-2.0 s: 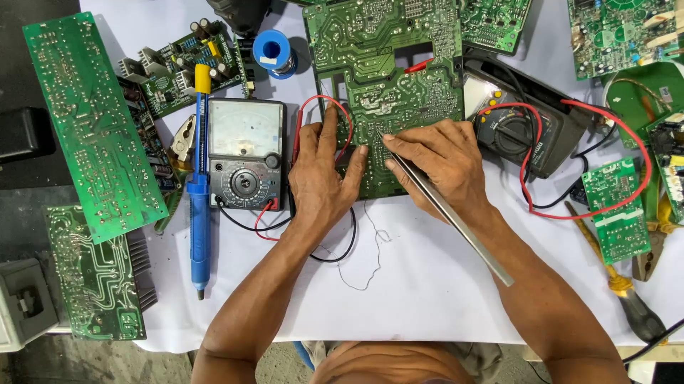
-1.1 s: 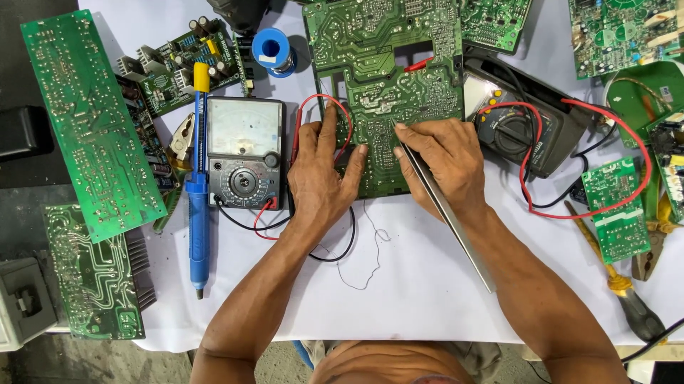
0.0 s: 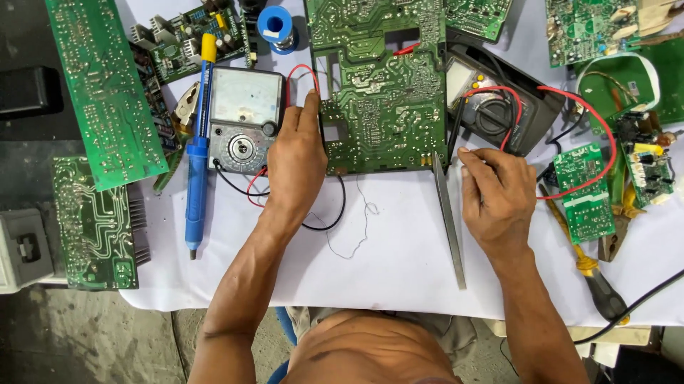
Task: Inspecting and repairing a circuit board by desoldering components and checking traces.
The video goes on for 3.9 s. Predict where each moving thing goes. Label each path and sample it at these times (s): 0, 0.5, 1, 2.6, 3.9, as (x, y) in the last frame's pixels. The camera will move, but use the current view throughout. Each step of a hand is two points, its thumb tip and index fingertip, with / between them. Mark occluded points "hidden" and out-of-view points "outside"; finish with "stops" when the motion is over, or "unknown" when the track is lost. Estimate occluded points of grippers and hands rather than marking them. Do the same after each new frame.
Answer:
red multimeter probe with lead: (316, 87) (423, 191) (275, 136) (288, 142) (288, 142)
blue desoldering pump with yellow cap: (198, 147) (198, 147) (198, 147) (189, 206) (252, 56)
left hand: (310, 127)/(313, 93) (352, 247)/(371, 245) (225, 192)/(230, 175) (204, 227)/(190, 240) (213, 73)/(249, 5)
right hand: (466, 162)/(459, 152) (332, 173)/(336, 140) (381, 216)/(383, 213) unknown

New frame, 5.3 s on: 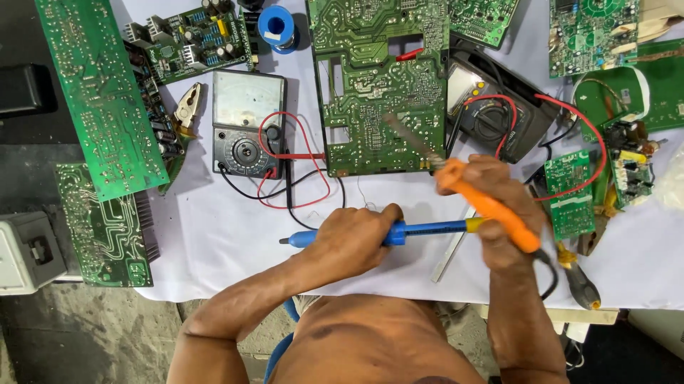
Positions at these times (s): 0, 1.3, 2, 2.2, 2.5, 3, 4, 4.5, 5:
blue desoldering pump with yellow cap: (393, 233) (286, 65) (301, 70) (336, 130) (397, 239) (366, 210) (297, 55) (355, 141) (413, 245)
orange soldering iron: (476, 194) (458, 171) (467, 172) (614, 188) (507, 198) (563, 173) (449, 173) (636, 180) (441, 210)
left hand: (379, 243)/(392, 223) (271, 88)/(292, 27) (296, 99)/(312, 46) (373, 162)/(349, 94) (387, 249)/(401, 225) (359, 222)/(373, 204) (300, 83)/(308, 27) (386, 164)/(367, 123) (400, 248)/(411, 230)
right hand: (492, 235)/(469, 180) (448, 165)/(456, 153) (461, 170)/(469, 157) (605, 207)/(627, 165) (529, 224)/(510, 181) (552, 186)/(555, 152) (435, 166)/(445, 150) (633, 213)/(649, 157) (450, 238)/(433, 190)

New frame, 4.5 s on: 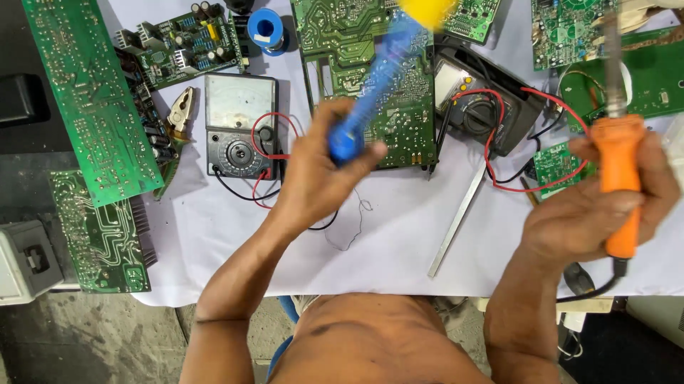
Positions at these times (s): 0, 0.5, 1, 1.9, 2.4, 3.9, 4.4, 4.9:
blue desoldering pump with yellow cap: (348, 137) (409, 240) (297, 96) (287, 43) (357, 137) (275, 27) (302, 30) (386, 192)
orange soldering iron: (619, 165) (433, 202) (478, 148) (452, 148) (605, 150) (449, 142) (447, 141) (640, 147)
left hand: (379, 158)/(359, 119) (396, 244)/(407, 225) (332, 129)/(337, 82) (285, 68)/(296, 18) (383, 150)/(363, 120) (269, 55)/outside (303, 54)/(312, 8) (392, 205)/(388, 176)
right hand: (617, 197)/(630, 143) (443, 228)/(426, 183) (473, 144)/(477, 126) (443, 142)/(447, 126) (601, 174)/(617, 125) (437, 139)/(442, 121) (436, 138)/(440, 123) (651, 191)/(644, 121)

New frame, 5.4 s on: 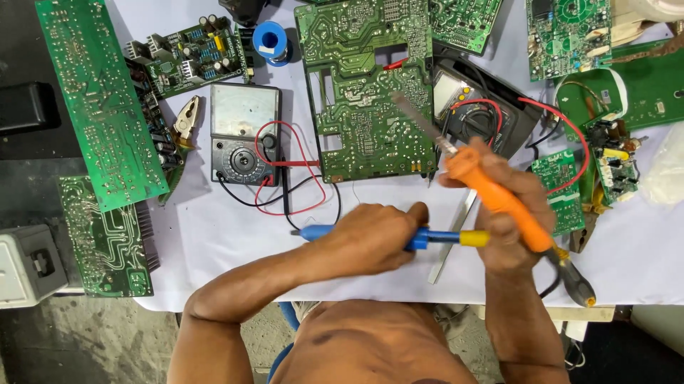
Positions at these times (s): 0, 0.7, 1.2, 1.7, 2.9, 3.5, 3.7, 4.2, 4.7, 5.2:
blue desoldering pump with yellow cap: (415, 238) (276, 39) (305, 33) (384, 211) (223, 143) (268, 120) (289, 134) (380, 242) (350, 217) (242, 107)
orange soldering iron: (488, 190) (452, 148) (448, 148) (591, 177) (433, 197) (428, 192) (428, 192) (522, 186) (505, 175) (436, 179)
left hand: (403, 247)/(409, 224) (264, 69)/(275, 11) (301, 61)/(300, 12) (387, 224)/(394, 189) (203, 163)/(236, 117) (265, 142)/(274, 95) (296, 156)/(298, 108) (376, 251)/(372, 230) (351, 230)/(352, 212) (228, 126)/(248, 74)
right hand: (513, 219)/(503, 159) (443, 143)/(445, 127) (439, 144)/(441, 129) (609, 210)/(602, 157) (424, 194)/(427, 177) (418, 187)/(422, 173) (417, 187)/(421, 175) (537, 218)/(527, 161) (491, 184)/(496, 154) (427, 178)/(429, 161)

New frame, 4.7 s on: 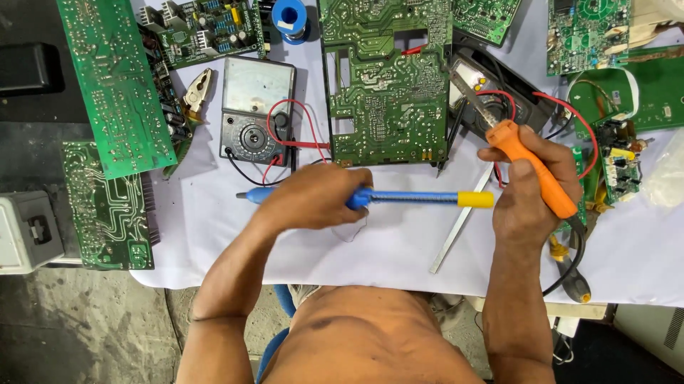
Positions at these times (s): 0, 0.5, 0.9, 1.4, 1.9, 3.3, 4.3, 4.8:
blue desoldering pump with yellow cap: (361, 197) (272, 66) (292, 65) (251, 92) (403, 237) (282, 106) (296, 105) (294, 79)
orange soldering iron: (524, 158) (451, 162) (449, 162) (524, 174) (418, 208) (478, 174) (463, 175) (442, 177)
left hand: (362, 210)/(363, 192) (258, 83)/(279, 34) (283, 85)/(301, 37) (279, 114)/(280, 65) (399, 241)/(400, 231) (297, 112)/(297, 74) (340, 119)/(328, 87) (291, 100)/(300, 54)
right hand: (510, 166)/(515, 138) (442, 161)/(444, 144) (440, 160)/(441, 146) (521, 178)/(528, 151) (427, 238)/(414, 188) (473, 172)/(481, 150) (457, 171)/(461, 150) (431, 174)/(435, 156)

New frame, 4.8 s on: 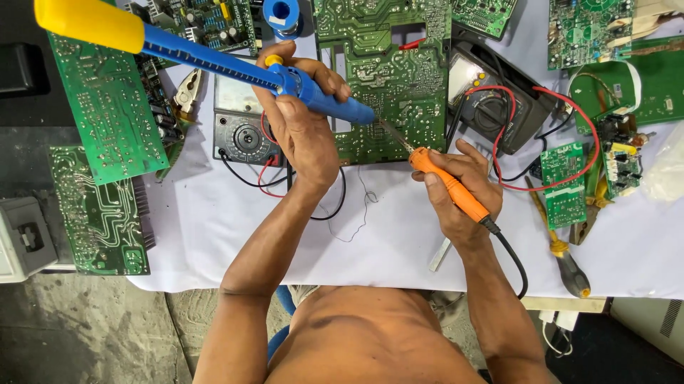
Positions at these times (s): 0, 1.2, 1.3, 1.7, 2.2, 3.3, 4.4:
blue desoldering pump with yellow cap: (284, 81) (397, 238) (377, 225) (269, 102) (275, 86) (405, 233) (281, 65)
orange soldering iron: (440, 177) (416, 206) (453, 186) (436, 174) (431, 174) (442, 189) (439, 151)
left hand: (281, 104)/(290, 53) (387, 245)/(388, 227) (368, 235)/(372, 218) (270, 125)/(284, 74) (271, 114)/(277, 53) (393, 241)/(396, 222) (277, 95)/(285, 40)
right hand: (429, 174)/(433, 156) (417, 226)/(406, 186) (451, 201)/(447, 165) (430, 173)/(429, 155) (423, 173)/(427, 155) (450, 208)/(444, 167) (430, 147)/(432, 131)

